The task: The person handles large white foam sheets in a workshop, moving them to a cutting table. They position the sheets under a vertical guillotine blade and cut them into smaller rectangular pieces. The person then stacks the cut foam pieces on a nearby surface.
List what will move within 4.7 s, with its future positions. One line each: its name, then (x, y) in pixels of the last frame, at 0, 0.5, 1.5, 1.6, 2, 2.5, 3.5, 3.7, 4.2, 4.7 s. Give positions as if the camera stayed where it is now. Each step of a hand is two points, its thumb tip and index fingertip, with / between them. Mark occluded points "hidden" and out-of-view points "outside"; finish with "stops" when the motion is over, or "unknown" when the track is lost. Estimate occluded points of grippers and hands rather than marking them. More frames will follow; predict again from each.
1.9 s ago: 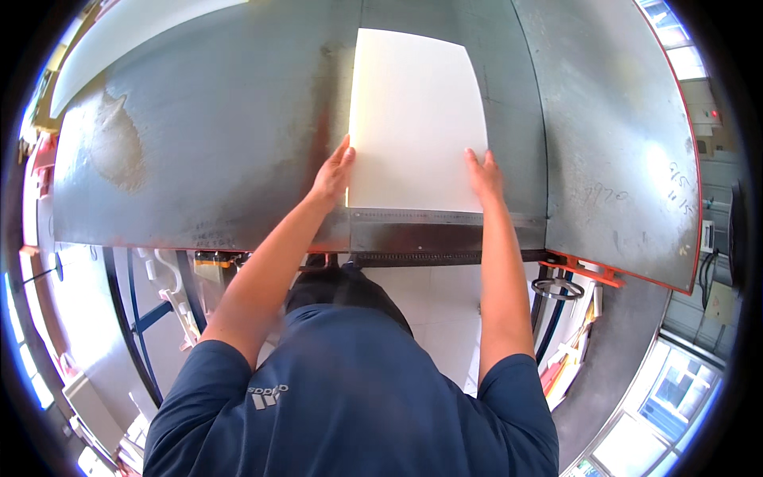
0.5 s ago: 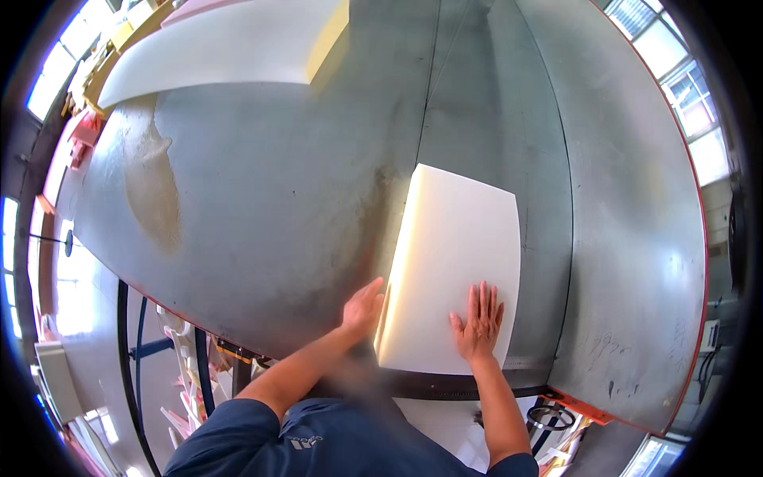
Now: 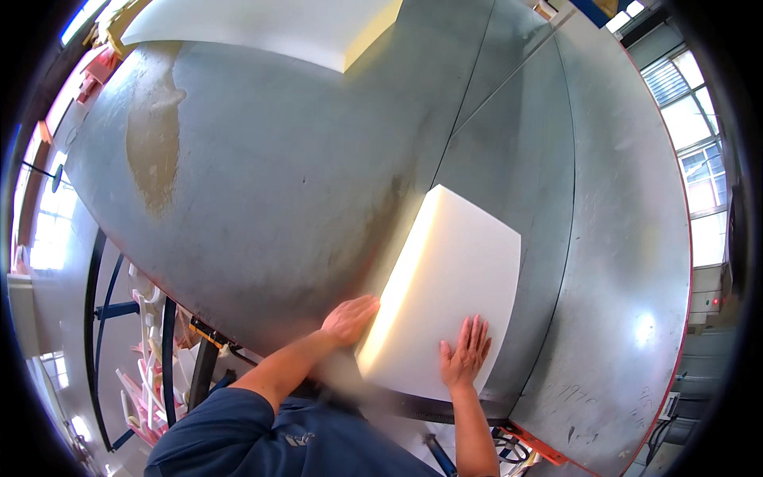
white rectangular foam block: (446, 295) (446, 294) (442, 299) (442, 300) (440, 298) (441, 302) (434, 288) (434, 285) (439, 307) (438, 307)
gray sliding cutting table: (358, 179) (369, 148) (422, 161) (424, 164) (415, 163) (406, 179) (392, 167) (393, 162) (405, 201) (407, 208)
left hand: (366, 319)/(376, 303) (366, 317)/(378, 302) (364, 321)/(370, 304) (365, 321)/(370, 304) (359, 315)/(363, 300) (361, 314)/(368, 299) (362, 305)/(367, 292) (358, 300)/(364, 288) stops

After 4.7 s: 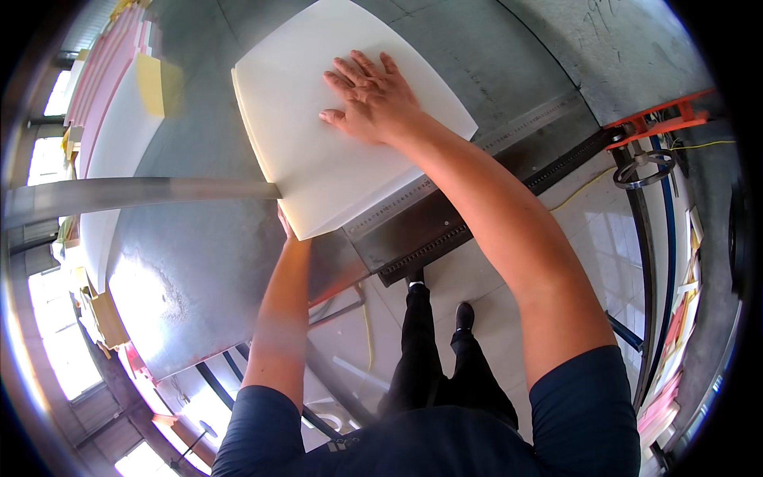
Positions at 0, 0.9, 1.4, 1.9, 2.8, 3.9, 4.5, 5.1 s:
white rectangular foam block: (341, 113) (341, 108) (352, 104) (345, 85) (337, 103) (337, 97) (350, 91) (351, 88)
thin yellowish foam strip: hidden hidden (280, 163) (254, 247) (254, 247) (255, 249) (219, 311) hidden
gray sliding cutting table: (212, 113) (208, 110) (217, 93) (223, 97) (213, 94) (212, 86) (218, 113) (212, 106)
left hand: (313, 194)/(303, 181) (315, 184)/(305, 172) (264, 172)/(268, 172) (330, 299)/(318, 291) (370, 304)/(362, 293) (275, 306)/(252, 312) (250, 357)/(245, 364) (262, 448)/(268, 454)

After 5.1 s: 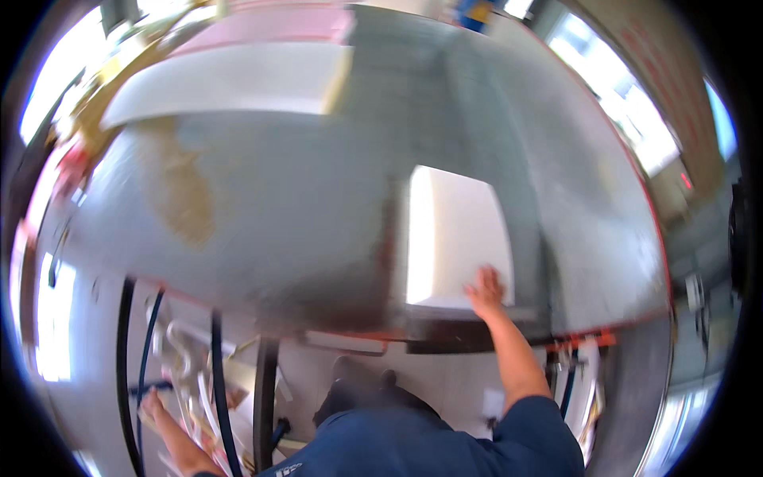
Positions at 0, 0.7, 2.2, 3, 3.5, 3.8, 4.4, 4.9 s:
white rectangular foam block: (458, 238) (458, 240) (502, 250) (529, 257) (525, 254) (529, 259) (495, 239) (487, 231)
metal handwheel: hidden (564, 357) (558, 362) (559, 362) (551, 361) (551, 369) stops
orange-edged metal guide fence: (578, 161) (578, 161) (591, 246) (594, 246) (586, 240) (595, 231) (590, 239) (594, 247)
left hand: (146, 390)/(144, 399) (425, 238)/(390, 225) (464, 238)/(452, 243) (500, 247)/(489, 252) (497, 248)/(486, 253) (489, 252)/(479, 253) (478, 282)/(466, 290) (454, 248)/(439, 257)
right hand: (463, 287)/(477, 268) (573, 359)/(569, 370) (575, 359)/(570, 363) (576, 359)/(571, 362) (568, 358)/(564, 363) (574, 362)/(568, 369) stops

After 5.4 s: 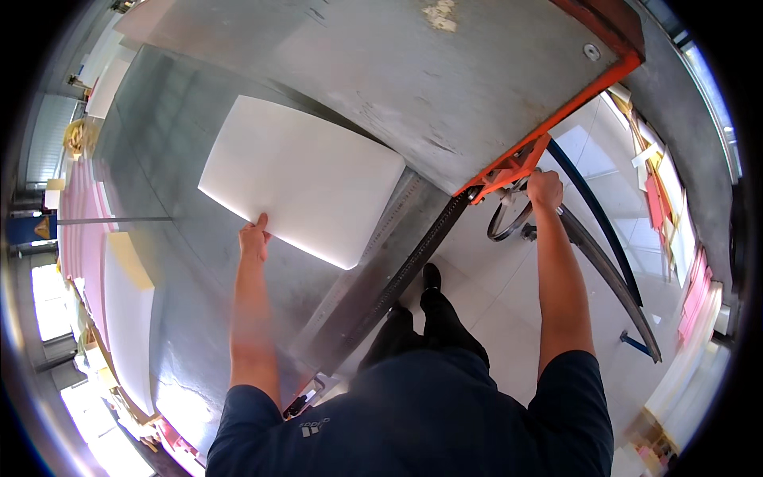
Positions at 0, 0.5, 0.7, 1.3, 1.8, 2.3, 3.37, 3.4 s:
white rectangular foam block: (300, 179) (304, 170) (308, 171) (308, 171) (309, 171) (308, 170) (327, 176) (327, 176)
orange-edged metal guide fence: (370, 60) (373, 61) (375, 61) (370, 60) (368, 65) (368, 61) (357, 44) (357, 44)
left hand: (263, 211)/(265, 221) (261, 200)/(263, 209) (263, 200)/(265, 207) (262, 200)/(265, 206) (264, 198)/(266, 204) (263, 197)/(266, 203) (333, 249)/(330, 236) (349, 256)/(349, 243)
right hand: (539, 171)/(541, 179) (540, 172)/(542, 179) (538, 171)/(541, 180) (539, 171)/(540, 179) (541, 170)/(543, 178) (541, 170)/(543, 179) (495, 339)/(502, 334) (489, 358)/(495, 355)

